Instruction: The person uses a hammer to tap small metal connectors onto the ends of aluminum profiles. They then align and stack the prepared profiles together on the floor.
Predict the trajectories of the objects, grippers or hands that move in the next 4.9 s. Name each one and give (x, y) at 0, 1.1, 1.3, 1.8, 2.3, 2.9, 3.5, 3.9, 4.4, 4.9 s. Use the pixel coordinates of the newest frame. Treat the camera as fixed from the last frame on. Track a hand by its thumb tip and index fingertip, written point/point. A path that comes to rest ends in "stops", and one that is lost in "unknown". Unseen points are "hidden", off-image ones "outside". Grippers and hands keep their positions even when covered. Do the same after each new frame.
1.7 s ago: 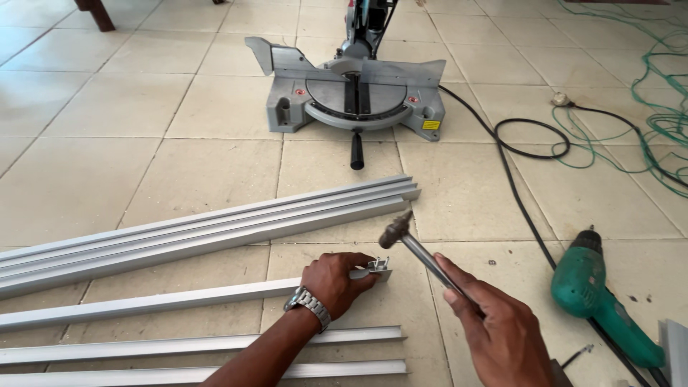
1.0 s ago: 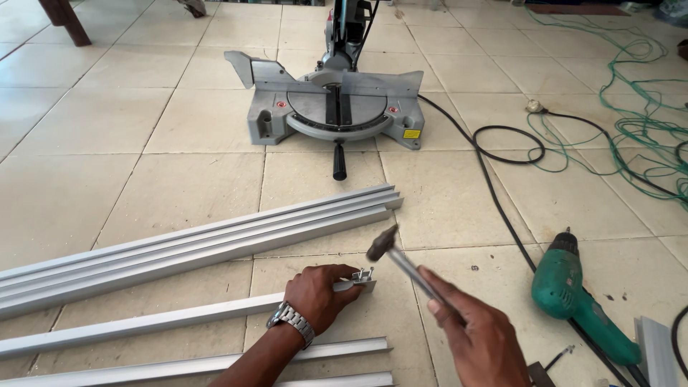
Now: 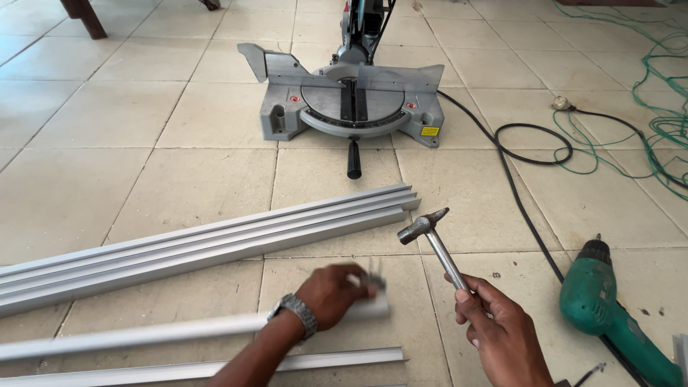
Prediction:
small steel hammer: (444, 258) (438, 254) (437, 253) (439, 257) (402, 282) (414, 276) (411, 283) stops
small metal connector with protruding pins: (373, 281) (321, 252) (321, 256) (360, 275) (371, 277) (377, 293) (379, 286) stops
long aluminum profile: (193, 328) (213, 369) stops
long aluminum profile: (204, 259) (202, 262) (197, 267) (212, 309) (195, 314) (206, 311) stops
left hand: (373, 289)/(369, 284) (319, 257)/(316, 253) (319, 259)/(316, 251) (362, 288)/(355, 279) (373, 290)/(364, 274) (377, 302)/(370, 286) stops
right hand: (456, 286)/(450, 283) (448, 283)/(445, 280) (447, 278)/(444, 283) (449, 284)/(441, 293) (413, 306)/(402, 309) (425, 297)/(413, 308) (420, 296)/(409, 313) (415, 300)/(404, 312) (413, 298)/(405, 318) (413, 299)/(400, 313)

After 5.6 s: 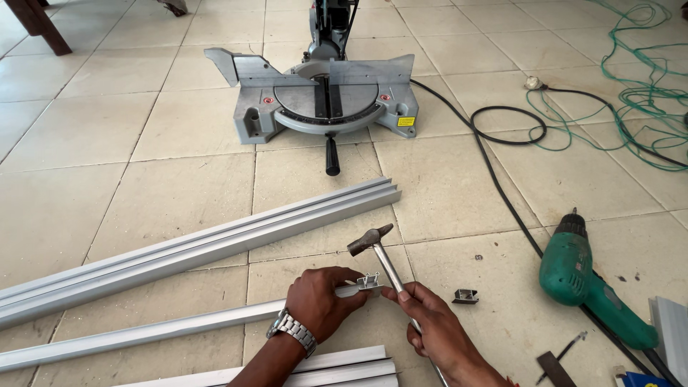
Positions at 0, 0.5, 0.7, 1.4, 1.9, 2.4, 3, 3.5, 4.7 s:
small steel hammer: (392, 275) (396, 270) (409, 266) (401, 269) (405, 267) (403, 269) (438, 270) (414, 286) (424, 279)
right hand: (402, 290)/(392, 303) (407, 290)/(396, 301) (416, 284)/(401, 293) (410, 285)/(397, 296) (411, 283)/(399, 292) (412, 286)/(400, 295) (475, 306)/(468, 284) (443, 322)/(432, 285) (455, 319)/(443, 274)

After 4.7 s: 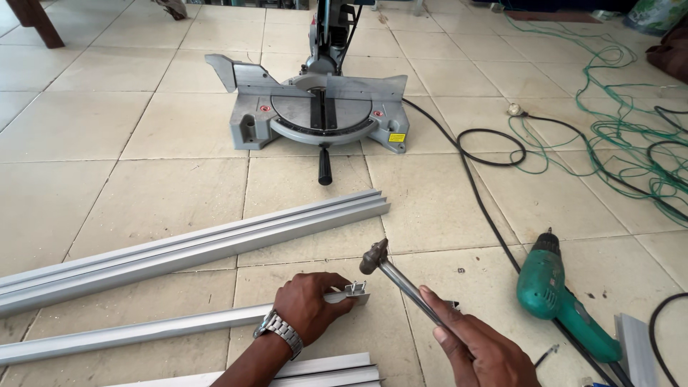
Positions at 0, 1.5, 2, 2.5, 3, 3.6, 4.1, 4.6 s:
small steel hammer: (409, 290) (424, 277) (415, 274) (399, 275) (409, 278) (409, 275) (431, 263) (377, 276)
small metal connector with protruding pins: (355, 289) (345, 264) (355, 283) (350, 288) (305, 265) (291, 254) (338, 282) (350, 288)
long aluminum profile: (185, 325) (187, 332) (168, 333) (173, 372) stops
long aluminum profile: (196, 256) (196, 256) (196, 256) (196, 256) (170, 262) (180, 271) (191, 313) (176, 321)
left hand: (353, 302)/(346, 292) (347, 273)/(337, 274) (357, 297)/(346, 290) (345, 300)/(337, 296) (304, 274)/(299, 270) (290, 263)/(284, 254) (335, 292)/(328, 282) (351, 298)/(342, 285)
right hand: (437, 330)/(427, 286) (428, 305)/(426, 324) (420, 300)/(419, 314) (409, 302)/(407, 317) (416, 306)/(414, 315) (416, 302)/(413, 312) (430, 283)/(422, 293) (384, 297)/(378, 298)

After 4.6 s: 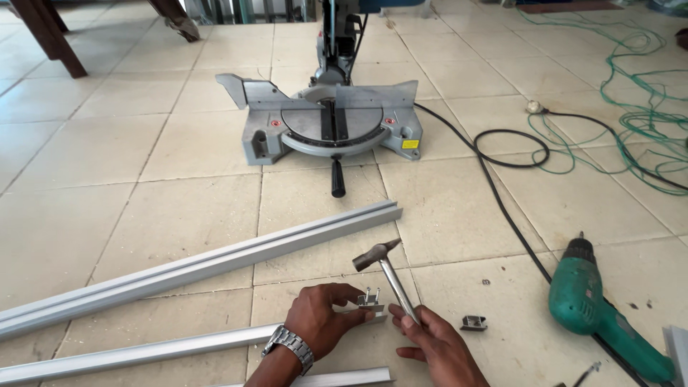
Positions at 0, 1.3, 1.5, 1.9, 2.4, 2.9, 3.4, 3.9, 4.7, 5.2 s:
small steel hammer: (397, 288) (422, 278) (416, 272) (455, 277) (441, 277) (432, 278) (425, 268) (434, 298) (427, 307) (419, 307)
long aluminum profile: (193, 344) (195, 342) (192, 342) (202, 340) (199, 341) (202, 341) (197, 343) (184, 346) (185, 345) (180, 348)
right hand: (405, 310)/(398, 311) (421, 296)/(408, 306) (424, 297)/(407, 313) (453, 292)/(444, 308) (440, 294)/(427, 311) (431, 296)/(420, 316) (438, 298)/(429, 315) (457, 329)/(455, 299) (458, 336)/(453, 308) (442, 334)/(434, 300)

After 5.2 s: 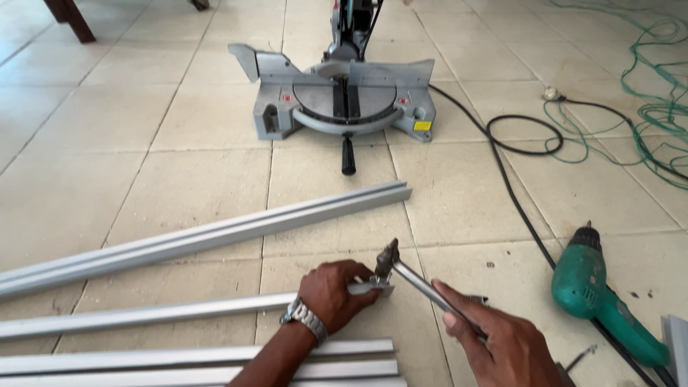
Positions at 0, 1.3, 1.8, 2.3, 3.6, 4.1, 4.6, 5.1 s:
small steel hammer: (423, 286) (446, 274) (458, 255) (453, 255) (444, 262) (443, 259) (443, 256) (458, 258)
small metal connector with protruding pins: (380, 282) (379, 281) (379, 280) (378, 265) (296, 234) (295, 244) (352, 263) (373, 268)
long aluminum profile: (197, 309) (193, 310) (202, 309) (211, 327) stops
long aluminum profile: (205, 240) (205, 240) (205, 240) (205, 240) (207, 242) (208, 248) (215, 283) (219, 284)
left hand: (378, 292)/(371, 281) (377, 292)/(370, 281) (379, 292)/(371, 282) (382, 276)/(370, 267) (294, 241)/(291, 227) (296, 251)/(290, 241) (354, 272)/(346, 260) (371, 278)/(362, 268)
right hand: (445, 312)/(438, 280) (467, 306)/(464, 271) (470, 283)/(460, 280) (463, 279)/(447, 288) (451, 285)/(442, 291) (451, 283)/(442, 289) (450, 279)/(438, 286) (458, 278)/(447, 283)

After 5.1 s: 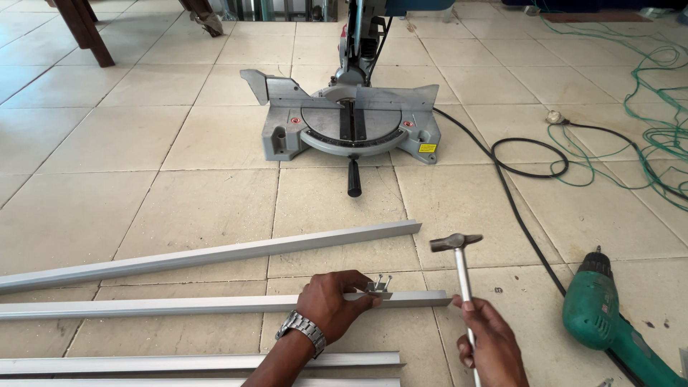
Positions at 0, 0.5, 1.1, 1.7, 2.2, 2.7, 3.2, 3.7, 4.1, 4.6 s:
small steel hammer: (464, 282) (418, 293) (441, 290) (428, 294) (416, 296) (436, 290) stops
small metal connector with protruding pins: (378, 290) (345, 298) (386, 297) (389, 300) stops
long aluminum profile: (224, 305) (215, 320) (212, 322) (218, 322) (218, 322) (219, 321) (225, 322) stops
left hand: (376, 300)/(367, 290) (340, 310)/(331, 298) (389, 312)/(375, 298) (386, 316)/(383, 301) (387, 316)/(385, 303) (385, 315)/(381, 303) stops
right hand: (464, 302)/(454, 307) (427, 317)/(418, 326) (450, 308)/(437, 319) (439, 315)/(423, 322) (427, 319)/(410, 323) (443, 308)/(425, 310) stops

